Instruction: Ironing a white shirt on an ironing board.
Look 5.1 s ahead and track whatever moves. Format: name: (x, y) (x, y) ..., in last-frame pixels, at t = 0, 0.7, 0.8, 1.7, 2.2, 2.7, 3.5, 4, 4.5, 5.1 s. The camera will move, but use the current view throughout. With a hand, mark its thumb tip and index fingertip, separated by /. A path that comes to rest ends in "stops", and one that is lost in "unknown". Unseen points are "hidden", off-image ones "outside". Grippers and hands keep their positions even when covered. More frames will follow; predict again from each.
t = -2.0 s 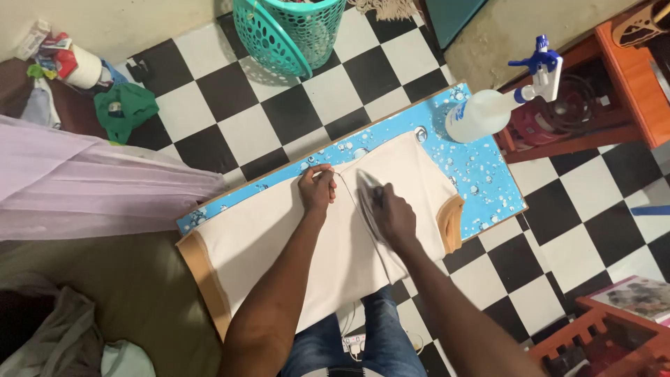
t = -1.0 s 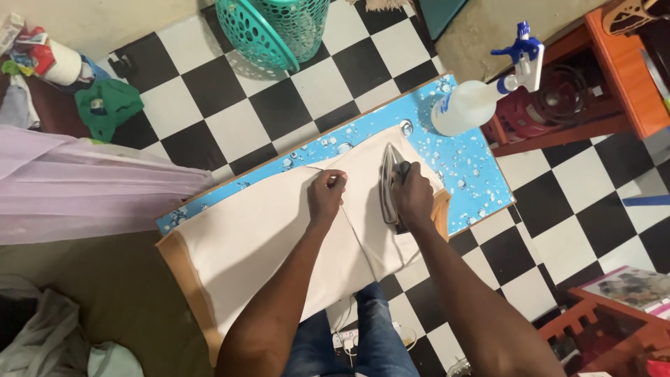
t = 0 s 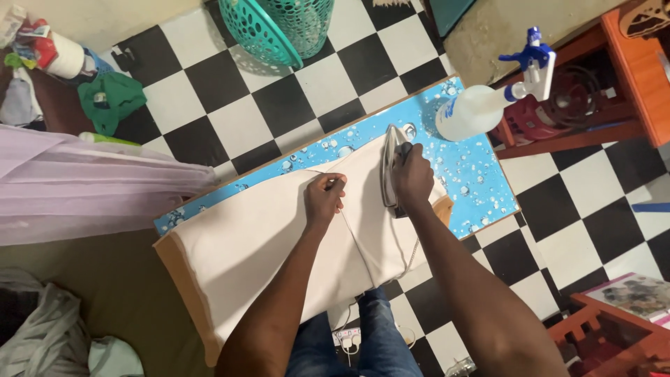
clothes iron: (396, 170) (392, 169) (391, 168) (386, 169) (383, 172) (374, 196) (360, 212) (396, 199) (400, 188) (380, 195)
left hand: (345, 178)/(344, 180) (340, 175)/(341, 181) (341, 175)/(341, 181) (340, 172)/(342, 179) (338, 171)/(344, 177) (333, 167)/(337, 180) stops
right hand: (397, 155)/(409, 156) (393, 155)/(407, 157) (393, 154)/(408, 155) (381, 159)/(393, 156) (381, 160)/(395, 159) (374, 191)/(385, 184) (364, 211)/(372, 202) (401, 187)/(413, 189) (403, 172)/(417, 176) (383, 182)/(393, 183)

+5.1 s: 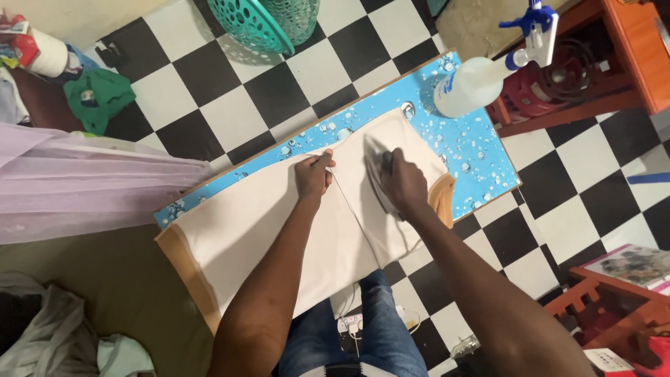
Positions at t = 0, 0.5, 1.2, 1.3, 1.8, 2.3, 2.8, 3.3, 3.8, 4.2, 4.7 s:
clothes iron: (381, 175) (370, 176) (354, 189) (356, 191) (366, 197) (386, 185) (382, 170) (386, 157) (401, 139) (396, 137) (401, 137)
left hand: (330, 150)/(333, 166) (328, 151)/(325, 168) (327, 149)/(325, 165) (326, 148)/(325, 164) (329, 152)/(331, 169) (349, 186)/(345, 154) (349, 185)/(346, 153) (348, 178)/(347, 149) stops
right hand: (383, 161)/(394, 162) (371, 170)/(383, 165) (357, 188)/(364, 180) (361, 190)/(368, 185) (368, 188)/(378, 189) (385, 172)/(401, 177) (382, 161)/(397, 160) (384, 144)/(397, 147) (403, 120)/(417, 127) (396, 122)/(413, 123) (403, 120)/(418, 124)

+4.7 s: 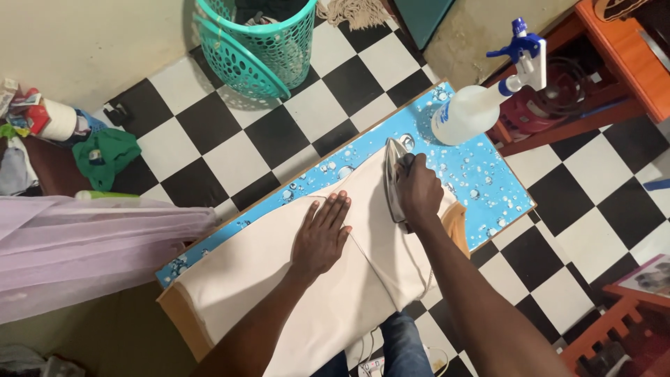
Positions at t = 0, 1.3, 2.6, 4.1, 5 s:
clothes iron: (399, 181) (377, 193) (358, 218) (340, 214) (376, 207)
left hand: (349, 229)/(346, 199) (349, 228)/(346, 198) (324, 195)/(326, 196) (313, 198)/(311, 198) (313, 199)/(310, 198)
right hand: (399, 165)/(414, 167) (379, 190)/(386, 180) (354, 213)/(369, 209) (335, 206)/(349, 207) (374, 191)/(389, 193)

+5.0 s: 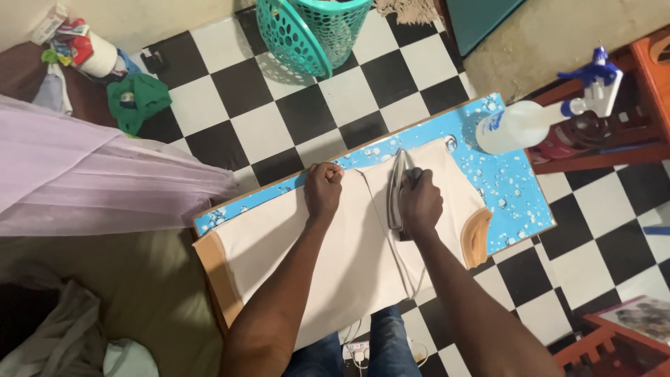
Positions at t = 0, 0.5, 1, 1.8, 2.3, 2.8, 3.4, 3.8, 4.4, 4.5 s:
clothes iron: (402, 193) (407, 197) (420, 188) (423, 182) (423, 186) (413, 194) (403, 228) (393, 224) (416, 213) (430, 211)
left hand: (342, 172)/(338, 171) (343, 174)/(340, 172) (376, 176)/(373, 171) (383, 179)/(379, 172) (384, 180)/(378, 173) (381, 181)/(377, 175) (380, 182)/(376, 176) (378, 183)/(375, 177) stops
right hand: (404, 176)/(417, 181) (410, 185)/(422, 188) (421, 181)/(432, 181) (428, 169)/(438, 172) (425, 175)/(437, 175) (414, 189)/(427, 187) (406, 219)/(415, 224) (397, 216)/(405, 218) (418, 204)/(430, 203) (434, 193)/(445, 200)

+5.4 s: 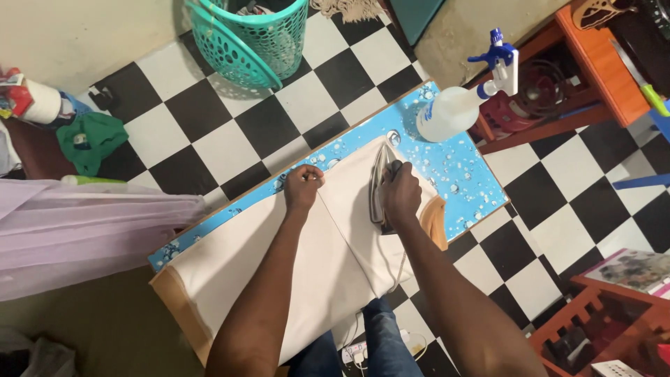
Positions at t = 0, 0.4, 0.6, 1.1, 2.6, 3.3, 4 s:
clothes iron: (384, 186) (387, 222) (388, 223) (373, 219) (503, 213) (522, 203) (520, 192)
white shirt with tan trim: (299, 254) (299, 254) (299, 254) (299, 254) (299, 254) (299, 254) (323, 258)
left hand: (320, 181)/(321, 178) (327, 185)/(325, 176) (331, 194)/(324, 180) (338, 225)/(338, 216) (537, 234)/(527, 243) (492, 228)/(486, 222) (369, 246)/(364, 250)
right hand: (384, 170)/(399, 174) (387, 206)/(402, 213) (389, 208)/(402, 215) (372, 211)/(385, 211) (506, 234)/(513, 222) (520, 223)/(532, 212) (426, 222)/(433, 217)

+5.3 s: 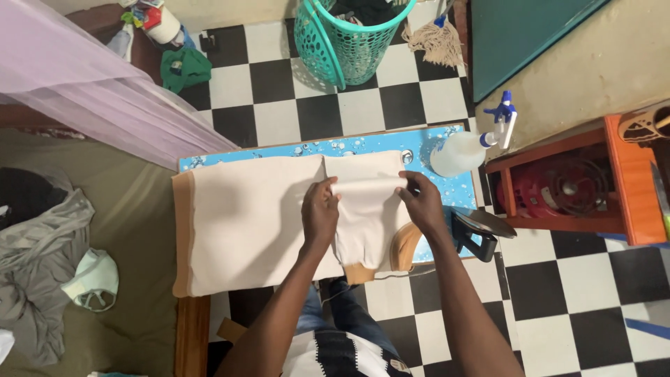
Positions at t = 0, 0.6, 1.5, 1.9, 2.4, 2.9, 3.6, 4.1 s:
left hand: (339, 197)/(335, 179) (341, 161)/(338, 155) (341, 178)/(321, 173) (348, 229)/(339, 233) (331, 229)/(327, 230) (325, 164)/(331, 180) (338, 165)/(337, 168) (338, 168)/(335, 174)
right hand: (397, 190)/(401, 176) (399, 159)/(404, 152) (384, 197)/(403, 187) (380, 229)/(387, 230) (395, 224)/(402, 229) (390, 192)/(394, 199) (410, 151)/(401, 161) (391, 170)/(396, 169)

